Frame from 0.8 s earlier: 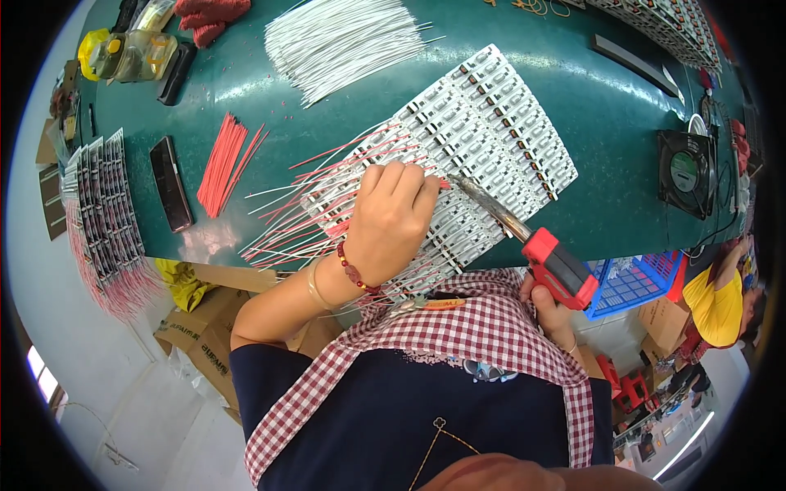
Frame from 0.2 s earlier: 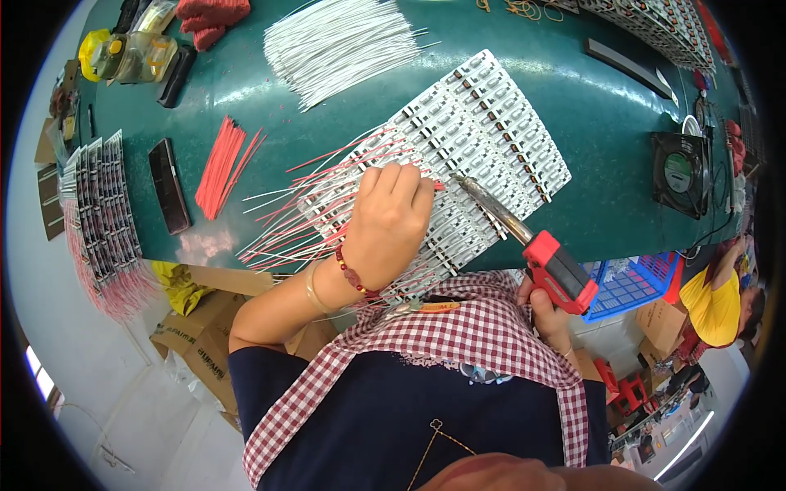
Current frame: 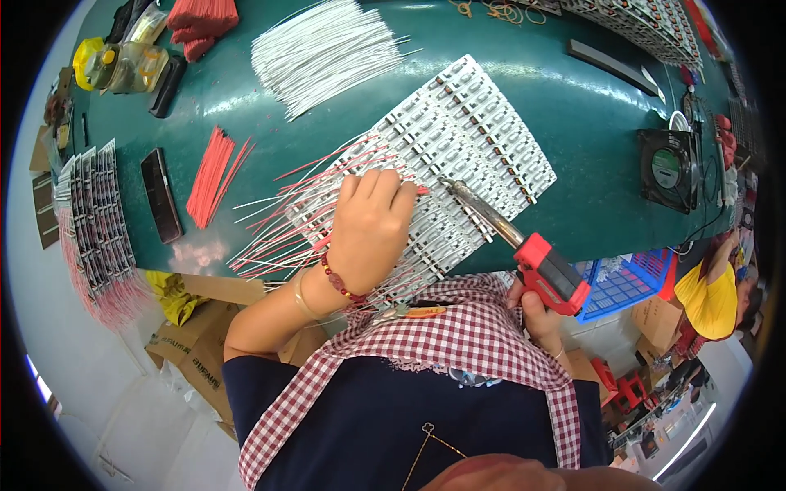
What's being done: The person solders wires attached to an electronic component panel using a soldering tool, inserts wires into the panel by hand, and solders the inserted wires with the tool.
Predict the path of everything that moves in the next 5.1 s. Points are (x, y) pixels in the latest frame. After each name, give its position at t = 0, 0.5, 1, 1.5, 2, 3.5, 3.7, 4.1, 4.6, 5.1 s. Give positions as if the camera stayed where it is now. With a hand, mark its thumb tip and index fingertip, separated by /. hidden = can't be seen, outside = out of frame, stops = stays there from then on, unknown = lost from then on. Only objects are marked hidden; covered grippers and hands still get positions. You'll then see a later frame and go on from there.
red soldering gun: (533, 253) (530, 232) (555, 240) (537, 254) (523, 254) (528, 259) (526, 258) (525, 262) (541, 263) (539, 268)
small bunch of red wires: (420, 190) (403, 179) (401, 202) (426, 199) (429, 201) (433, 206) (431, 205) (430, 205) (431, 204) (437, 210)
left hand: (401, 199)/(411, 194) (384, 184)/(392, 177) (379, 206)/(391, 198) (409, 210)/(418, 201) (407, 211)/(422, 202) (406, 216)/(425, 200) (406, 216)/(425, 200) stops
right hand: (521, 295)/(514, 286) (523, 279)/(522, 260) (545, 283)/(536, 259) (533, 296)/(525, 269) (519, 296)/(510, 273) (520, 300)/(511, 287) (518, 302)/(512, 282) (513, 302)/(511, 292) (525, 309)/(517, 299) (527, 310)/(517, 299)

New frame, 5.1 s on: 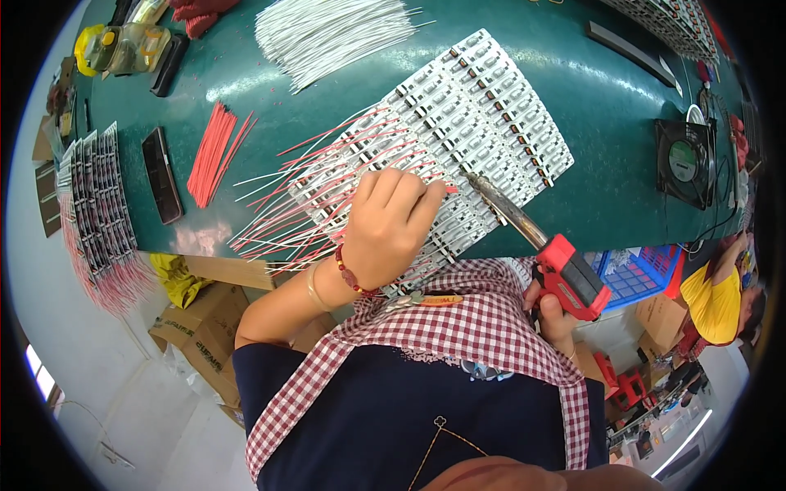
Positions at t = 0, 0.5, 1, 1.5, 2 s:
red soldering gun: (555, 254) (540, 257) (546, 258) (552, 260) (559, 265)

